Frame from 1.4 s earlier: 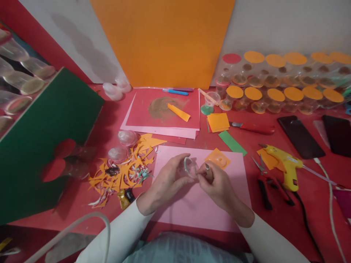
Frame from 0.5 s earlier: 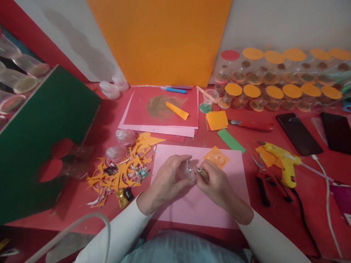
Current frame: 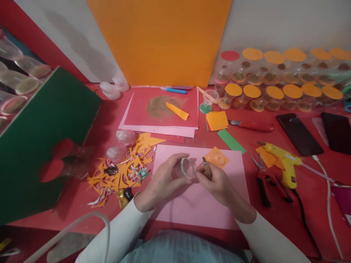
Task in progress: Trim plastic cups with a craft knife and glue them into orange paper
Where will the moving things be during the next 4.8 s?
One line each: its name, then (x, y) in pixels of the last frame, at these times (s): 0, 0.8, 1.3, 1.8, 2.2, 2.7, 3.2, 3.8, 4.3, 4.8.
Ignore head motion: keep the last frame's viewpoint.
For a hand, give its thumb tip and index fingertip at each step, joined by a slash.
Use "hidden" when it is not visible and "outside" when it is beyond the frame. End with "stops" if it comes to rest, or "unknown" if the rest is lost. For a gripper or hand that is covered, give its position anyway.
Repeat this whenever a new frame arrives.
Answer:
small clear plastic cup: (186, 168) (179, 160) stops
small craft knife: (207, 168) (194, 169) stops
left hand: (193, 177)/(188, 157) (182, 163)/(180, 153) (182, 162)/(181, 158) (181, 163)/(181, 160) (180, 163)/(180, 160) (179, 162)/(179, 159) (179, 163)/(180, 160) (181, 163)/(179, 159) (181, 165)/(179, 159) (182, 164)/(178, 152)
right hand: (196, 173)/(204, 179) (206, 175)/(192, 166) (203, 175)/(192, 167) (200, 179)/(191, 167) (204, 184)/(191, 168) (203, 178)/(193, 170) (201, 177)/(192, 167) (203, 178)/(192, 168) (202, 177)/(194, 168) (205, 177)/(195, 167)

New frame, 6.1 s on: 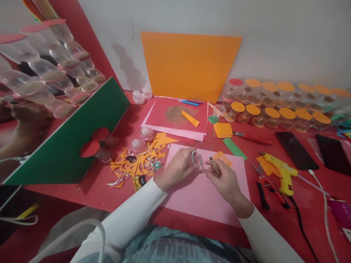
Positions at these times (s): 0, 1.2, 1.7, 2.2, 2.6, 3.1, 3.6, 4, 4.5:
small craft knife: (214, 166) (211, 165) (206, 166) (213, 164) (209, 167) (213, 165) (214, 162) (211, 165) (213, 165)
left hand: (196, 165)/(197, 150) (201, 168)/(199, 150) (201, 170)/(204, 154) (204, 171)/(202, 154) (203, 170)/(203, 155) (205, 174)/(202, 156) (204, 172)/(202, 154) (205, 172)/(203, 156) (204, 176)/(204, 156)
right hand: (205, 167)/(207, 169) (207, 167)/(209, 172) (202, 168)/(209, 175) (204, 168)/(210, 176) (201, 168)/(212, 177) (205, 167)/(212, 180) stops

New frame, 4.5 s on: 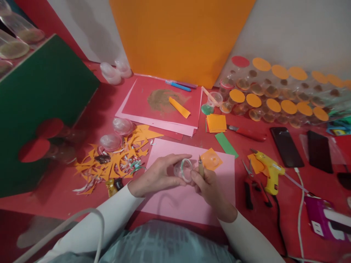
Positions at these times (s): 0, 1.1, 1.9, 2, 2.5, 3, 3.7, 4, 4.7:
small craft knife: (201, 168) (200, 173) (201, 170) (200, 170) (198, 179) (200, 171) (198, 178) (199, 177) (203, 168)
left hand: (189, 185)/(191, 158) (191, 186)/(190, 160) (188, 182)/(192, 157) (188, 180)/(191, 158) (191, 190)/(193, 167) (189, 184)/(190, 162) (192, 194)/(191, 170) (191, 193)/(192, 170) (191, 191)/(185, 163)
right hand: (189, 172)/(195, 186) (190, 173)/(200, 185) (190, 173)/(195, 186) (189, 174)/(201, 185) (185, 182)/(199, 190) (189, 175)/(195, 189) (186, 184)/(197, 191) (187, 185)/(200, 191) (191, 172)/(196, 186)

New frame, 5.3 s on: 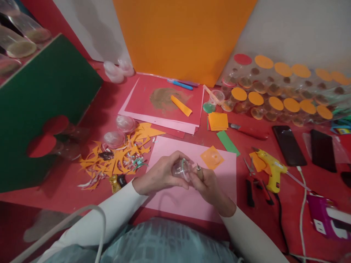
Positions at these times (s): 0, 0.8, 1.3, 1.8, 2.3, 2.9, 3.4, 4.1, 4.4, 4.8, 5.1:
small craft knife: (200, 172) (209, 162) (198, 170) (201, 170) (207, 162) (197, 170) (200, 171) (195, 170) (198, 169) (200, 171) (200, 172)
left hand: (194, 191)/(189, 164) (191, 187)/(186, 158) (197, 189)/(188, 162) (190, 193)/(191, 168) (192, 187)/(188, 158) (196, 190)/(190, 162) (194, 193)/(192, 168) (193, 188)/(187, 159) (196, 190)/(187, 161) (192, 196)/(191, 166) (186, 198)/(191, 168)
right hand: (187, 173)/(200, 185) (197, 165)/(200, 181) (189, 170)/(200, 181) (188, 175)/(199, 185) (196, 164)/(197, 175) (188, 170)/(196, 183) (187, 175)/(193, 190) (184, 173)/(196, 182) (188, 170)/(196, 183) (187, 175)/(192, 189) (186, 178)/(191, 192)

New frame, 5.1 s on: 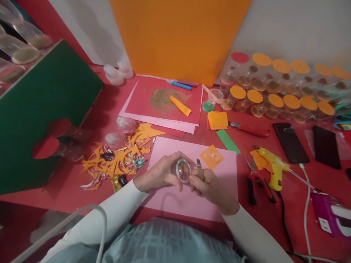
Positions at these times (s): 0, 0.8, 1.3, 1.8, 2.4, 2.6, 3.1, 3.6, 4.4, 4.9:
small craft knife: (200, 171) (199, 165) (200, 170) (206, 163) (199, 169) (199, 171) (200, 168) (201, 169) (202, 170) (209, 163)
left hand: (185, 196)/(191, 167) (199, 190)/(188, 158) (192, 194)/(189, 165) (191, 187)/(186, 160) (199, 191)/(187, 163) (193, 193)/(188, 164) (191, 191)/(188, 165) (200, 194)/(188, 164) (197, 195)/(189, 166) (196, 196)/(188, 161)
right hand: (186, 177)/(191, 191) (188, 166)/(195, 177) (187, 171)/(198, 184) (195, 164)/(197, 180) (189, 168)/(193, 181) (187, 170)/(195, 185) (188, 170)/(193, 185) unknown

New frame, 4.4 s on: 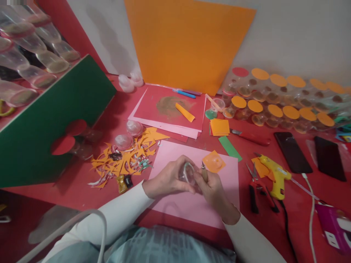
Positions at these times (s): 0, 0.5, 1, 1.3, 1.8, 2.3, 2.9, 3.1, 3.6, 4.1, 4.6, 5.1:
small craft knife: (204, 173) (211, 167) (201, 172) (202, 175) (203, 178) (202, 172) (203, 172) (205, 173) (208, 168) (203, 172) (206, 172) (205, 169)
left hand: (199, 195)/(192, 169) (199, 195)/(191, 164) (200, 196)/(192, 166) (199, 196)/(191, 169) (194, 199)/(193, 171) (200, 195)/(191, 167) (197, 195)/(192, 168) (194, 195)/(192, 169) (195, 189)/(189, 164) (198, 195)/(191, 168) (192, 192)/(192, 169) (194, 188)/(192, 161)
right hand: (193, 172)/(199, 186) (199, 168)/(199, 182) (190, 175)/(199, 186) (191, 174)/(194, 187) (190, 177)/(198, 193) (192, 173)/(200, 187) (191, 173)/(197, 186) (191, 174)/(199, 188) (195, 169)/(200, 185) (191, 170)/(196, 184) stops

